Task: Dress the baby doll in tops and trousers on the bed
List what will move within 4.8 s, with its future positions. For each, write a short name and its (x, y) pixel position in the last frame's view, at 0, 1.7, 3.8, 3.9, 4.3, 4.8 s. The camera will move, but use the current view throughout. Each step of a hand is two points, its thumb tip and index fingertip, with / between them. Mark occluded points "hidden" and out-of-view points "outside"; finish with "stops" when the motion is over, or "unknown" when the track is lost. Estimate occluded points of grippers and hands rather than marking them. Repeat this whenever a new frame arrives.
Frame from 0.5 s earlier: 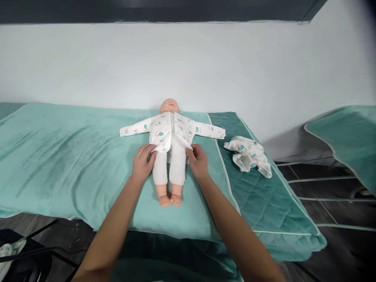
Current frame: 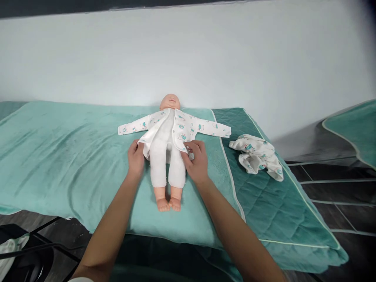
white printed baby trousers: (257, 155) (247, 157) (158, 184) (157, 186) (155, 191) (168, 177)
white printed baby top: (181, 128) (196, 136) (193, 139) stops
left hand: (144, 143)/(146, 145) (148, 152)/(151, 149) (155, 160)/(152, 158) (155, 158)/(153, 159) (153, 146)/(148, 151) (158, 151)/(163, 146)
right hand: (184, 151)/(184, 145) (247, 154)/(254, 149) unknown

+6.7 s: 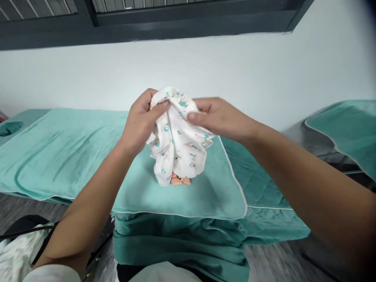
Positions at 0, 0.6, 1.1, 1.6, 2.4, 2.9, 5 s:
white printed baby trousers: (176, 137) (173, 140) (180, 141) (178, 145) (178, 144) (180, 147) (182, 165)
baby doll: (180, 180) (180, 180) (180, 180) (180, 180) (180, 180) (180, 180) (180, 134)
left hand: (174, 102)/(163, 108) (181, 116)/(178, 121) (187, 136)/(187, 128) (178, 127)/(190, 133) (179, 125)/(185, 123) (183, 129)/(187, 125) (188, 163)/(191, 153)
right hand: (182, 115)/(191, 122) (178, 130)/(176, 132) (190, 104)/(180, 113) (186, 118)/(175, 123) (188, 133)/(178, 128) (195, 125)/(180, 124) (194, 159)/(194, 153)

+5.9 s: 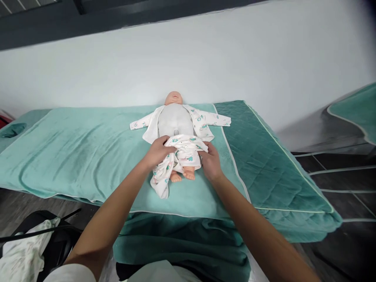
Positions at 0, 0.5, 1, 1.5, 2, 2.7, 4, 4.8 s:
white printed baby trousers: (179, 158) (179, 153) (180, 155) (178, 152) (173, 153) (174, 152) (178, 153) (179, 169)
left hand: (177, 149)/(174, 146) (182, 139)/(177, 137) (179, 145)/(179, 140) (175, 143)/(175, 133) (164, 138)/(161, 133) (166, 139)/(162, 131) (172, 142)/(171, 138) (176, 172)/(172, 166)
right hand: (196, 151)/(198, 145) (187, 130)/(185, 130) (187, 134)/(190, 137) (177, 132)/(179, 132) (173, 145)/(169, 139) (176, 142)/(166, 139) (174, 141)/(170, 138) (176, 160)/(170, 160)

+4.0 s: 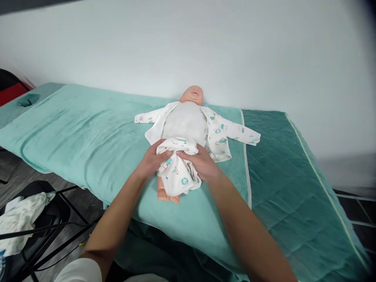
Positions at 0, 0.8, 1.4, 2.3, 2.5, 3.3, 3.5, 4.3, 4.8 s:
white printed baby trousers: (178, 167) (174, 189) (170, 200) (163, 195) (162, 195) (164, 198) (162, 195) (162, 173) (165, 172)
left hand: (174, 152)/(174, 144) (167, 195)/(166, 182) (163, 208)/(161, 195) (152, 194)/(154, 184) (155, 196)/(154, 184) (154, 203)/(152, 191) (147, 196)/(145, 195) (154, 156)/(156, 153) (148, 168)/(147, 172)
right hand: (175, 152)/(172, 145) (173, 173)/(167, 172) (172, 180)/(171, 184) (165, 179)/(171, 181) (164, 181)/(169, 183) (167, 182)/(170, 185) (166, 182)/(172, 184) (166, 175)/(165, 172) (173, 163)/(173, 163)

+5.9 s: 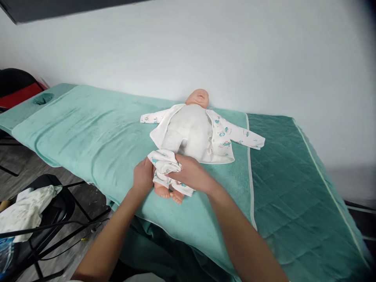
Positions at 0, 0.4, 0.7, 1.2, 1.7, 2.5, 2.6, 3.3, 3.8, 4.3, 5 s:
white printed baby trousers: (169, 172) (170, 169) (174, 172) (175, 170) (169, 177) (169, 177) (169, 175) (177, 160) (172, 165) stops
white printed baby top: (220, 134) (220, 134) (220, 134) (220, 134) (220, 134) (220, 134) (220, 134) (220, 134) (220, 134) (216, 125) (216, 119)
left hand: (156, 164)/(156, 166) (155, 161)/(155, 165) (146, 155)/(147, 156) (158, 146)/(159, 150) (161, 153)/(161, 159) (160, 163)/(157, 161) (160, 158)/(157, 157) (160, 137)/(156, 138) (161, 135)/(162, 140) (157, 130)/(156, 129) (160, 114)/(158, 119)
right hand: (168, 172)/(165, 166) (173, 162)/(171, 159) (182, 156)/(179, 155) (187, 153)/(188, 154) (180, 176)/(183, 172) (183, 171)/(183, 171) (183, 168)/(183, 168) (205, 139)/(209, 140) (197, 154)/(200, 148) (211, 141)/(216, 136) (215, 133)/(215, 130)

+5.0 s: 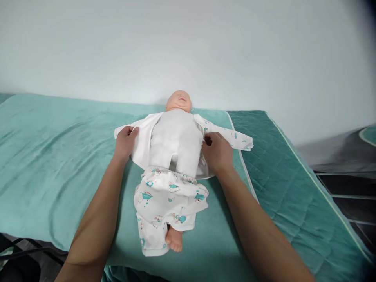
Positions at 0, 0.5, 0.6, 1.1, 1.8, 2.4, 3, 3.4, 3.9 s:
white printed baby trousers: (166, 202) (166, 202) (166, 202) (166, 202) (166, 202) (168, 206) (172, 185) (169, 187) (172, 187)
white printed baby top: (206, 129) (214, 146) (215, 146) (205, 145) (218, 138) stops
left hand: (137, 129)/(136, 134) (132, 136)/(129, 138) (132, 137)/(128, 139) (147, 137)/(153, 126) (163, 157)/(159, 160) (161, 176)/(152, 173) (152, 138)/(146, 142) (153, 154)/(151, 151) (153, 155)/(150, 153)
right hand: (204, 142)/(203, 138) (239, 141)/(239, 141) (236, 142)/(236, 140) (204, 142)/(204, 126) (172, 178)/(179, 179) (179, 170)/(188, 175) (202, 146)/(205, 149) (200, 160)/(202, 154) (199, 149)/(201, 147)

